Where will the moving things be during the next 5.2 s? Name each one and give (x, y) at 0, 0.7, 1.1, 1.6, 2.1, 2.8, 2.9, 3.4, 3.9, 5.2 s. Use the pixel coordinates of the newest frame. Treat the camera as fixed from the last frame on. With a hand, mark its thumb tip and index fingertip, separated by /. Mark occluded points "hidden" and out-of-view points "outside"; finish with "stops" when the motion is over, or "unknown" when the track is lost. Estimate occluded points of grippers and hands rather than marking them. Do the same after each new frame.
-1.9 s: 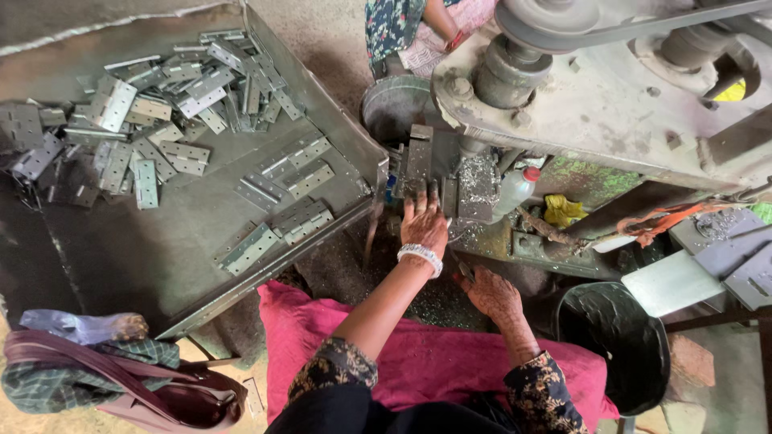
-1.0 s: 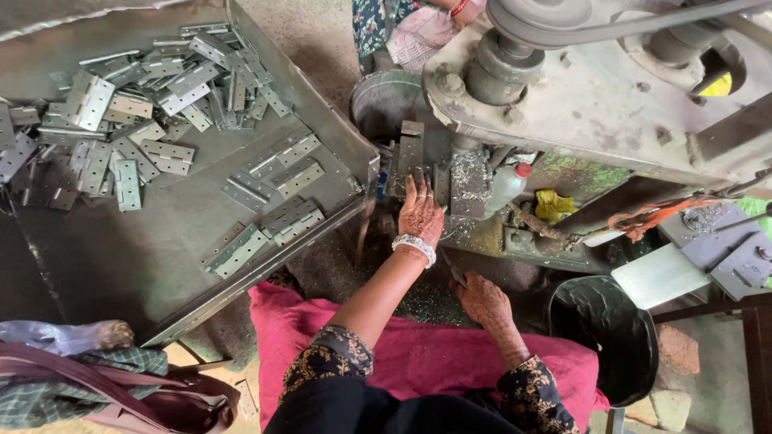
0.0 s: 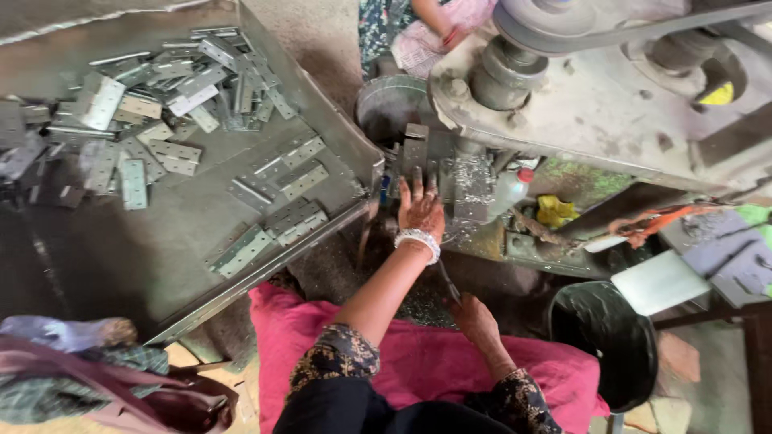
bent metal lever handle: (449, 285) (450, 292) (459, 260) (446, 258) (465, 278) (452, 271) (454, 262) (459, 269) (451, 290) (453, 258)
steel hinge: (432, 181) (439, 156) (440, 158) (440, 158) (440, 158) hidden hidden hidden hidden hidden
steel hinge: (240, 251) (240, 251) (240, 251) (246, 243) (319, 235) (434, 197) (434, 190) (437, 168) (437, 166) (434, 209)
left hand: (435, 205)/(437, 187) (444, 188)/(439, 181) (331, 228)/(331, 211) (267, 242)/(242, 211) (317, 223)/(291, 195) (430, 226)/(430, 207) (438, 213)/(430, 198) (437, 201)/(431, 185) (432, 187)/(433, 166) (433, 229)/(427, 220)
right hand: (449, 294)/(463, 291) (451, 297)/(463, 297) (474, 271)/(487, 256) (431, 263)/(445, 252) (366, 259)/(368, 243) (452, 282)/(467, 266) (452, 274)/(466, 263) (457, 287)/(470, 285) (448, 291)/(464, 297) (452, 261)/(474, 252)

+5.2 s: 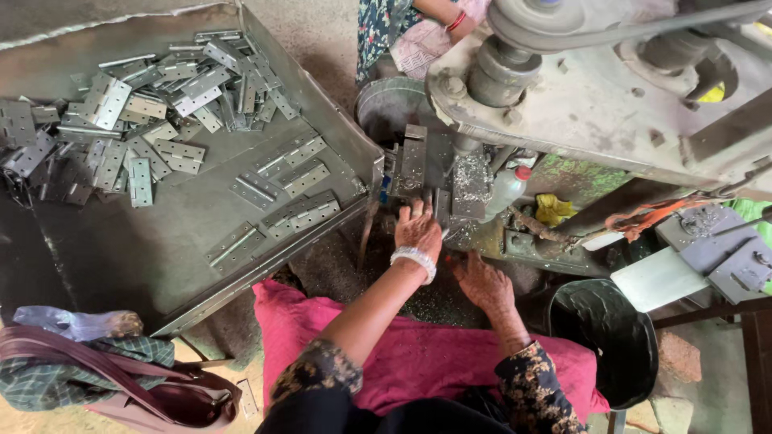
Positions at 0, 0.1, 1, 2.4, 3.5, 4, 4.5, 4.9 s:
bent metal lever handle: (454, 257) (458, 257) (456, 266) (472, 270) (459, 265) (458, 267) (450, 286) (451, 288)
steel hinge: (434, 207) (436, 200) (439, 156) (440, 154) (440, 154) hidden hidden hidden
steel hinge: (309, 212) (309, 212) (309, 212) (365, 203) (437, 197) (437, 169) (437, 187) (436, 177)
left hand: (434, 228)/(428, 220) (435, 221)/(430, 215) (438, 195)/(434, 181) (367, 220)/(358, 201) (445, 238)/(433, 239) (439, 204)/(435, 194) (439, 214)/(433, 205) (436, 207)/(436, 186)
right hand: (452, 259)/(474, 251) (454, 259)/(475, 253) (455, 285)/(471, 281) (411, 241)/(409, 228) (461, 277)/(470, 267) (457, 285)/(469, 281) (452, 285)/(464, 296) (459, 278)/(468, 291)

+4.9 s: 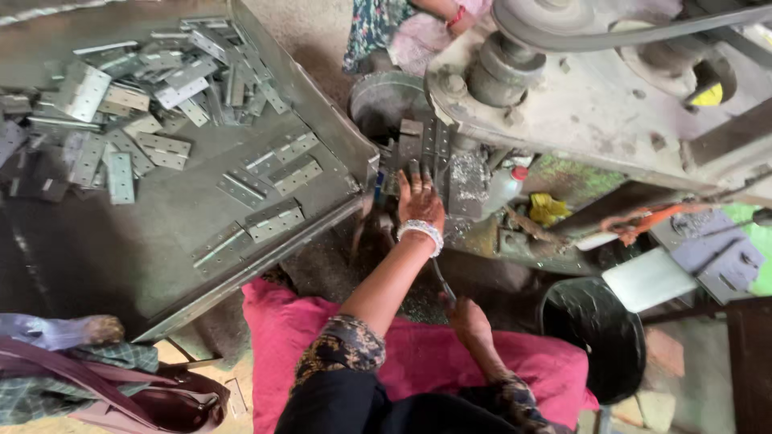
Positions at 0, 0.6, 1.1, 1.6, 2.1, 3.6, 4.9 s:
bent metal lever handle: (444, 287) (452, 268) (460, 266) (459, 264) (446, 289) (449, 267) (443, 263)
steel hinge: (431, 175) (435, 153) (435, 194) (436, 190) (432, 183) (436, 153) (436, 153)
steel hinge: (275, 221) (275, 221) (275, 221) (275, 221) (275, 221) (275, 221) (419, 193)
left hand: (430, 205)/(431, 185) (435, 190)/(432, 173) (425, 214)/(426, 194) (441, 212)/(436, 212) (431, 211)/(432, 191) (384, 196)/(387, 185) (412, 207)/(419, 185)
right hand: (452, 278)/(461, 289) (453, 283)/(454, 273) (470, 252)/(492, 238) (461, 250)/(480, 242) (447, 286)/(460, 297) (463, 277)/(470, 277) (455, 276)/(452, 259)

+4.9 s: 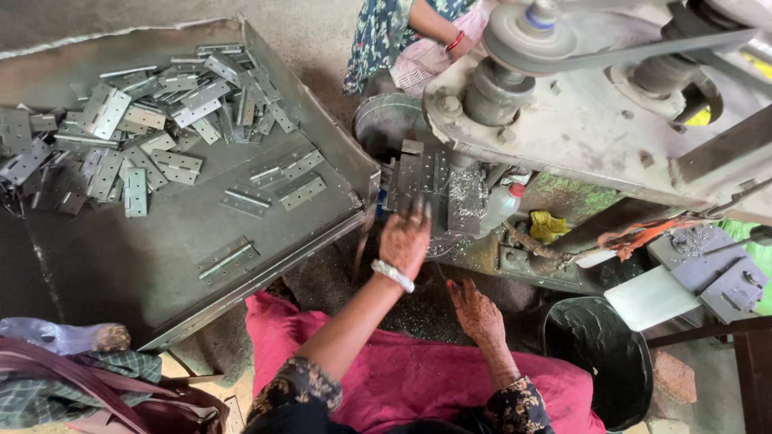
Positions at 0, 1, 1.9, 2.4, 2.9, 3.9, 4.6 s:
bent metal lever handle: (444, 280) (447, 307) (447, 302) (462, 287) (454, 271) (446, 306) (458, 284)
steel hinge: (420, 210) (431, 195) (434, 176) (444, 202) (433, 207) (435, 181) (436, 173)
left hand: (413, 224)/(420, 202) (436, 214)/(434, 195) (438, 195)/(436, 182) (455, 219)/(459, 207) (433, 233)/(430, 231) (435, 207)/(430, 201) (432, 204)/(427, 195)
right hand: (456, 292)/(453, 276) (451, 298)/(463, 306) (443, 303)/(456, 310) (477, 257)/(486, 252) (456, 268)/(472, 259) (448, 297)/(464, 297) (457, 288)/(465, 274)

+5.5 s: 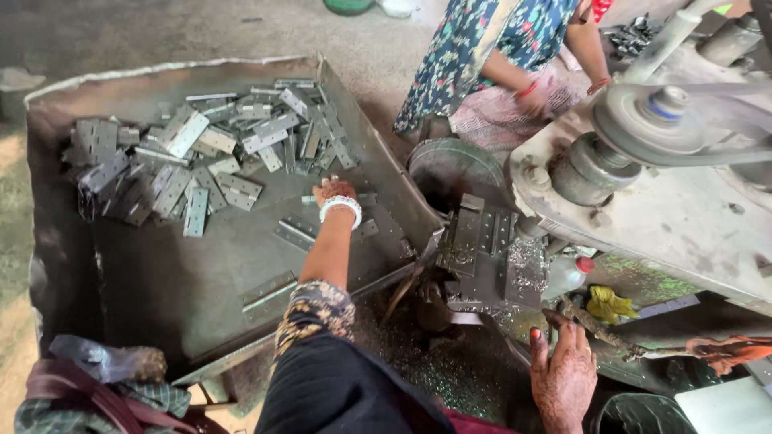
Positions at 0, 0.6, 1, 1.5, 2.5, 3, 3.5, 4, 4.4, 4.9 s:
bent metal lever handle: (511, 345) (511, 345) (497, 335) (488, 333) (482, 364) (488, 344) (484, 345) (485, 347) (486, 347) (479, 366)
steel hinge: (352, 199) (347, 232) (350, 245) (463, 264) (478, 233) (476, 263) (474, 253) (477, 253) (482, 240) (486, 230)
steel hinge: (316, 200) (318, 232) stops
steel hinge: (359, 227) (370, 249) (362, 260) (352, 262) stops
left hand: (349, 194)/(345, 183) (368, 252)/(358, 227) (345, 242)/(347, 228) (461, 261)/(466, 251) (481, 274)/(470, 254) (473, 296)/(488, 273) (440, 263)/(458, 238) (480, 280)/(468, 261) (483, 272)/(470, 254) (478, 262)/(477, 238)
right hand: (535, 328)/(551, 316) (522, 329)/(538, 321) (506, 323)/(522, 312) (491, 328)/(507, 322) (475, 370)/(493, 377) (481, 355)/(498, 360) (477, 356)/(495, 360) (472, 363)/(492, 374) (478, 366)/(498, 376) (477, 367)/(493, 372)

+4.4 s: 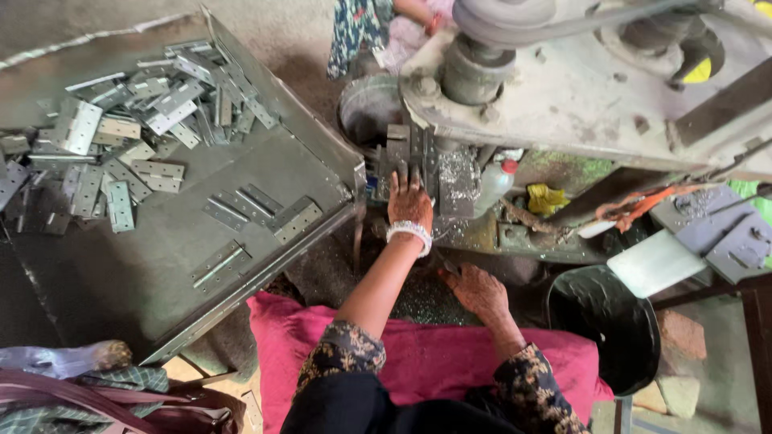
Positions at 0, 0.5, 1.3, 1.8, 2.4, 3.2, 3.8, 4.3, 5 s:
bent metal lever handle: (446, 265) (444, 283) (446, 287) (443, 258) (451, 257) (448, 284) (454, 266) stops
steel hinge: (423, 169) (424, 158) (425, 155) (425, 215) (426, 200) (426, 181) (426, 154) stops
left hand: (431, 199)/(417, 185) (424, 190)/(420, 168) (428, 185)/(423, 165) (420, 231)/(418, 210) (432, 219)/(420, 207) (432, 197)/(426, 182) (427, 191)/(425, 178) (365, 209)/(365, 195) (302, 218)/(296, 180)
right hand: (446, 284)/(466, 289) (444, 286)/(461, 287) (444, 292)/(460, 291) (448, 276)/(461, 261) (450, 270)/(465, 256) (451, 299)/(460, 287) (452, 286)/(471, 286) (463, 277)/(480, 262) (465, 275)/(481, 264)

